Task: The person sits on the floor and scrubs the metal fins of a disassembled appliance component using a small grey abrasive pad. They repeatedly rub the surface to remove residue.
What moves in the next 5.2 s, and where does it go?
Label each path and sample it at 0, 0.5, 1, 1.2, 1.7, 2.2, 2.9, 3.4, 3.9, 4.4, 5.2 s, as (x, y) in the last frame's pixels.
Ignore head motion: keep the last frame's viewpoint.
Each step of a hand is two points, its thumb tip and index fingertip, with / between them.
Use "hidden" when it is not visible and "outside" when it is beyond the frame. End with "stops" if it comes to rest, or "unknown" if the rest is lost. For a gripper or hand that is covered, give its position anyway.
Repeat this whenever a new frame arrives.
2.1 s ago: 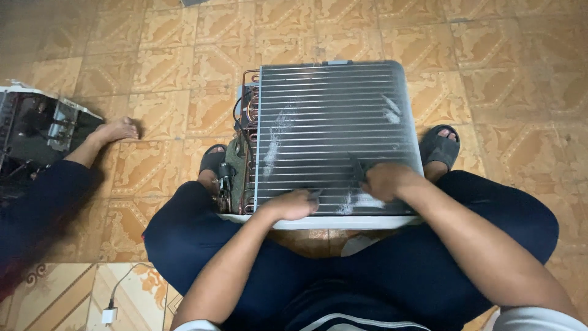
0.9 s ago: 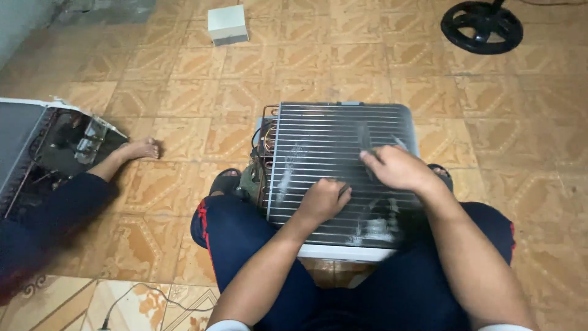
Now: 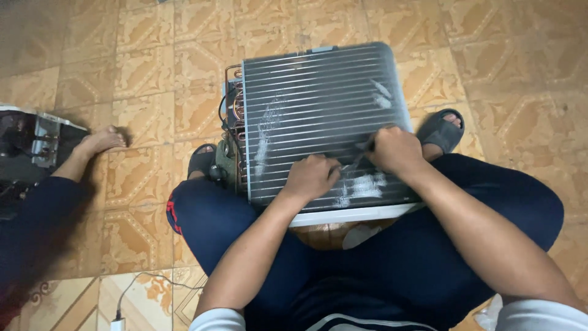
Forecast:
flat grey scraper blade: (364, 152) (360, 161) (365, 161) (363, 160) (358, 160) (358, 158) (357, 160) stops
left hand: (334, 170)/(329, 172) (327, 180)/(322, 171) (327, 187)/(326, 168) (328, 186)/(329, 179) (336, 184)/(331, 174) (335, 184)/(331, 175) (335, 183)/(331, 174) (336, 184)/(332, 175) stops
right hand: (363, 145)/(375, 154) (367, 154)/(376, 155) (386, 168)/(384, 169) (386, 172)/(384, 172) (376, 168)/(377, 172) (376, 166)/(377, 173) (374, 170)/(375, 175) (374, 174)/(373, 179) (371, 160)/(374, 169) (373, 170)/(375, 178) (376, 174)/(376, 179)

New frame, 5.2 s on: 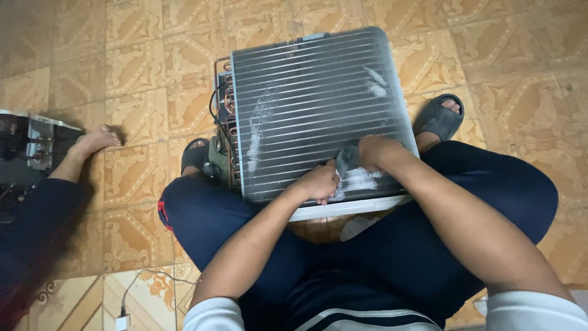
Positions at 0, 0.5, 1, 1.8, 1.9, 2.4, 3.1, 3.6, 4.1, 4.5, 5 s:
left hand: (336, 179)/(334, 173) (335, 177)/(333, 171) (335, 176)/(333, 169) (334, 174)/(334, 167) (334, 174)/(334, 166) (332, 171)/(332, 162) (328, 166)/(328, 156) stops
right hand: (375, 164)/(375, 169) (366, 163)/(371, 172) (370, 153)/(372, 160) (371, 160)/(375, 168) (371, 159)/(375, 168) (370, 155)/(375, 161) (372, 158)/(374, 164) (373, 157)/(374, 164) (366, 155)/(370, 162) (370, 152)/(373, 159) (372, 155)/(373, 161)

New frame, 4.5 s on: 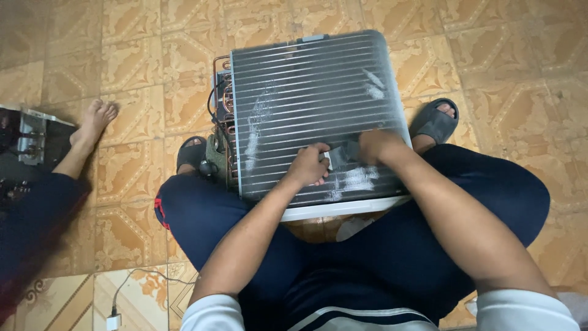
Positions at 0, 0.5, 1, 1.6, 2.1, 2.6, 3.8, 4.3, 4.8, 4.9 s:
flat grey scraper blade: (351, 150) (352, 151) (353, 152) (350, 151) (347, 135) (301, 152) (355, 147) (351, 153) stops
right hand: (367, 151)/(370, 158) (370, 154)/(371, 160) (372, 154)/(373, 161) (370, 158)/(371, 164) (358, 140)/(363, 140) (325, 164)/(319, 148) (368, 150)/(374, 149) (363, 151)/(369, 157) (362, 154)/(366, 159) (362, 154)/(365, 160)

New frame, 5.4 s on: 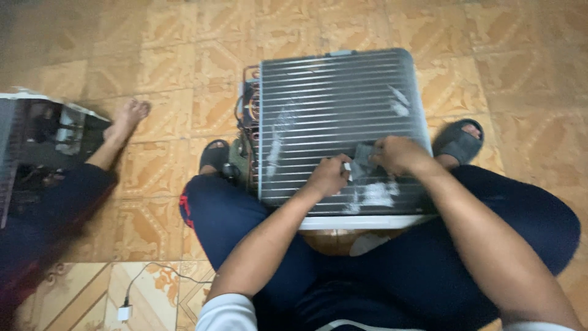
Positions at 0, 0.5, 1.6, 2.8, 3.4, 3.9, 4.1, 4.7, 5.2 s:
flat grey scraper blade: (366, 154) (342, 142) (351, 149) (370, 170) (352, 184) (345, 181) (344, 181) (344, 182) (351, 172)
left hand: (347, 175)/(350, 163) (354, 176)/(354, 165) (354, 176)/(353, 164) (352, 175)/(353, 162) (354, 174)/(354, 162) (354, 170)/(355, 171) (356, 152)/(356, 168) (354, 153)/(355, 167) (350, 177)/(351, 168)
right hand: (382, 169)/(382, 160) (357, 156)/(356, 132) (381, 156)/(365, 131) (366, 197)/(373, 189) (362, 187)/(370, 171) (358, 179)/(368, 163) (358, 182)/(367, 169) (360, 179)/(367, 169) (368, 182)/(377, 175)

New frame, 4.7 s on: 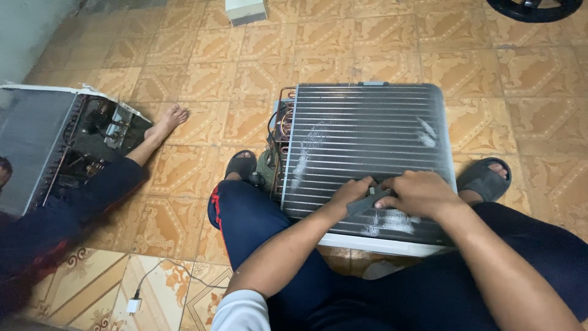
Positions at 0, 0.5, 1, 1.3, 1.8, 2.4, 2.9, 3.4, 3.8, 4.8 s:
flat grey scraper blade: (366, 202) (374, 192) (369, 171) (450, 141) (414, 163) (398, 192) (396, 194) stops
left hand: (378, 176)/(376, 190) (370, 200)/(371, 192) (374, 198)/(371, 201) (372, 198)/(374, 190) (369, 199)/(371, 189) (367, 202)/(371, 190) stops
right hand: (382, 201)/(389, 192) (391, 203)/(400, 198) (396, 185)/(391, 156) (415, 162)/(419, 165) (424, 179)/(443, 183) (409, 204)/(415, 208) (413, 200)/(414, 206) (414, 206)/(414, 209) (411, 204)/(411, 208) (413, 207)/(412, 205)

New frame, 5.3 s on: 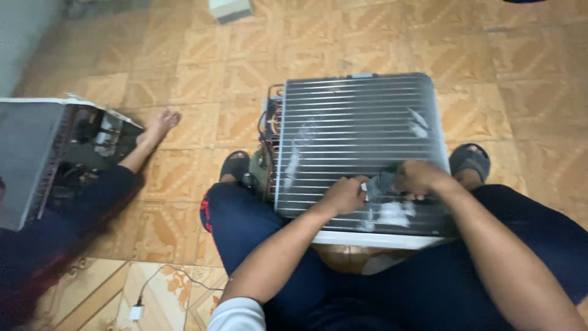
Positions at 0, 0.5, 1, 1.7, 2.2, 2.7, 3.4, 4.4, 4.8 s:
flat grey scraper blade: (389, 181) (408, 175) (393, 183) (392, 185) (398, 179) (394, 183) (390, 183) stops
right hand: (397, 188)/(401, 188) (420, 193)/(434, 183) (412, 193)/(414, 199) (402, 190)/(408, 200) (408, 187)/(413, 194) (410, 191)/(410, 194) (406, 190)/(406, 196) (409, 193)/(410, 198) (399, 194)/(403, 197)

